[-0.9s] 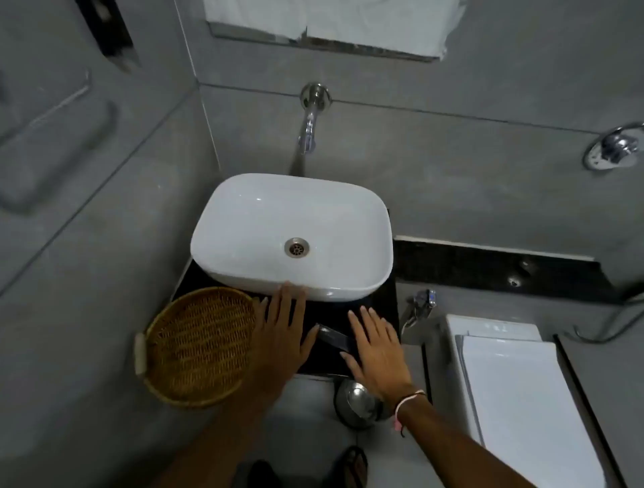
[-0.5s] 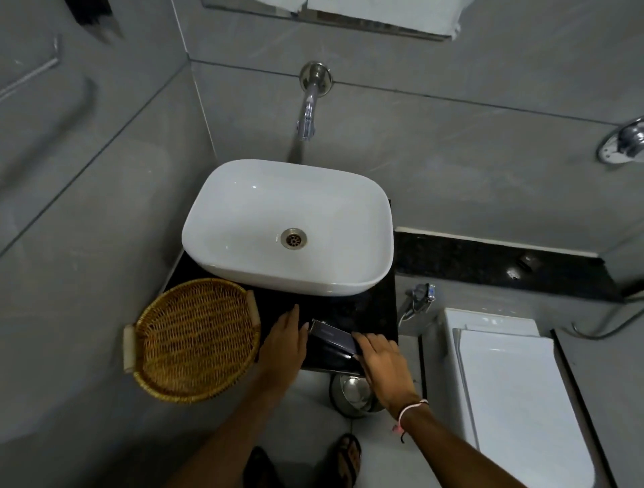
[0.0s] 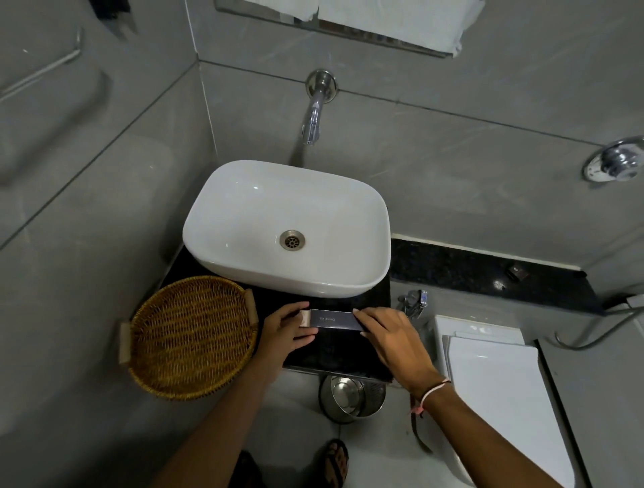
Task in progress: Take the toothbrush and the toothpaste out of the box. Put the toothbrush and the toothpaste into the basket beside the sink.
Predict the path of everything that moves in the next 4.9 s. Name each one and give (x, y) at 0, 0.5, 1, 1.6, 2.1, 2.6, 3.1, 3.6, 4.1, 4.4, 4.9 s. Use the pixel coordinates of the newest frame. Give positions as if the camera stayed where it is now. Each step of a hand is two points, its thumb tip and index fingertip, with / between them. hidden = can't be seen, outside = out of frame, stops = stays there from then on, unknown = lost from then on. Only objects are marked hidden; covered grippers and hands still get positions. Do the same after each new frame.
slim dark cardboard box: (343, 321) (357, 299) (357, 295) (373, 295) (451, 384) (394, 401) (353, 392) (353, 392) (353, 392) hidden hidden
white toothbrush: hidden (303, 322) (303, 323) (299, 325) (348, 322) (398, 300) (388, 303) (384, 319) (352, 314) (274, 310) (215, 306)
small red and blue toothpaste tube: hidden hidden (308, 328) (303, 331) (341, 328) (394, 310) (384, 312) (381, 328) (342, 322) (255, 317) (163, 339)
left hand: (301, 317)/(310, 306) (306, 308)/(313, 308) (298, 317)/(307, 319) (301, 329)/(302, 321) (338, 328)/(340, 321) (392, 310)/(390, 298) (382, 313)/(380, 303) (380, 327)/(379, 318) (339, 314)/(343, 311) (252, 312)/(255, 300) (170, 339)/(156, 316)
right hand: (366, 333)/(359, 309) (376, 313)/(358, 286) (376, 303)/(354, 284) (394, 310)/(373, 285) (460, 409)/(467, 399) (405, 411)/(407, 402) (374, 420)/(389, 385) (397, 397)/(420, 348) (372, 329)/(371, 302) (298, 329)/(302, 319) (220, 343)/(228, 339)

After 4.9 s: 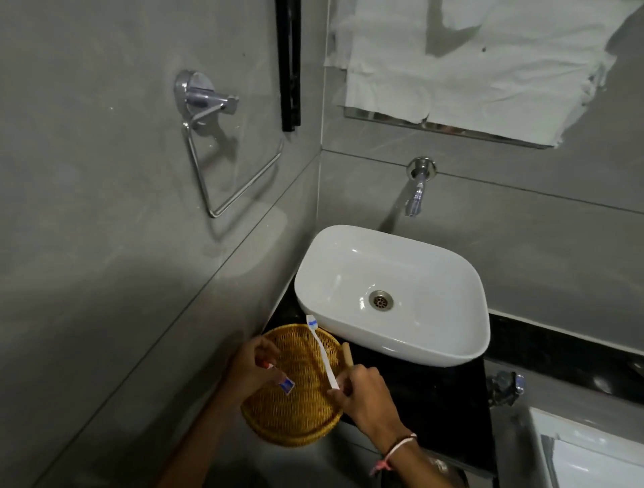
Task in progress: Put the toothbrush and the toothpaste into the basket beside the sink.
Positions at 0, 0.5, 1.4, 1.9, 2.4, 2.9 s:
white toothbrush: (324, 354) (306, 344) (303, 344) (302, 355) (299, 357) (298, 359)
left hand: (284, 379)/(276, 355) (281, 364)/(277, 350) (285, 356)/(283, 350) (285, 361)/(283, 351) (286, 359)/(286, 356) (296, 390)/(276, 352)
right hand: (327, 392)/(333, 388) (309, 368)/(314, 360) (306, 362)/(311, 362) (304, 373)/(307, 366) (308, 372)/(306, 369) (302, 372)/(309, 346)

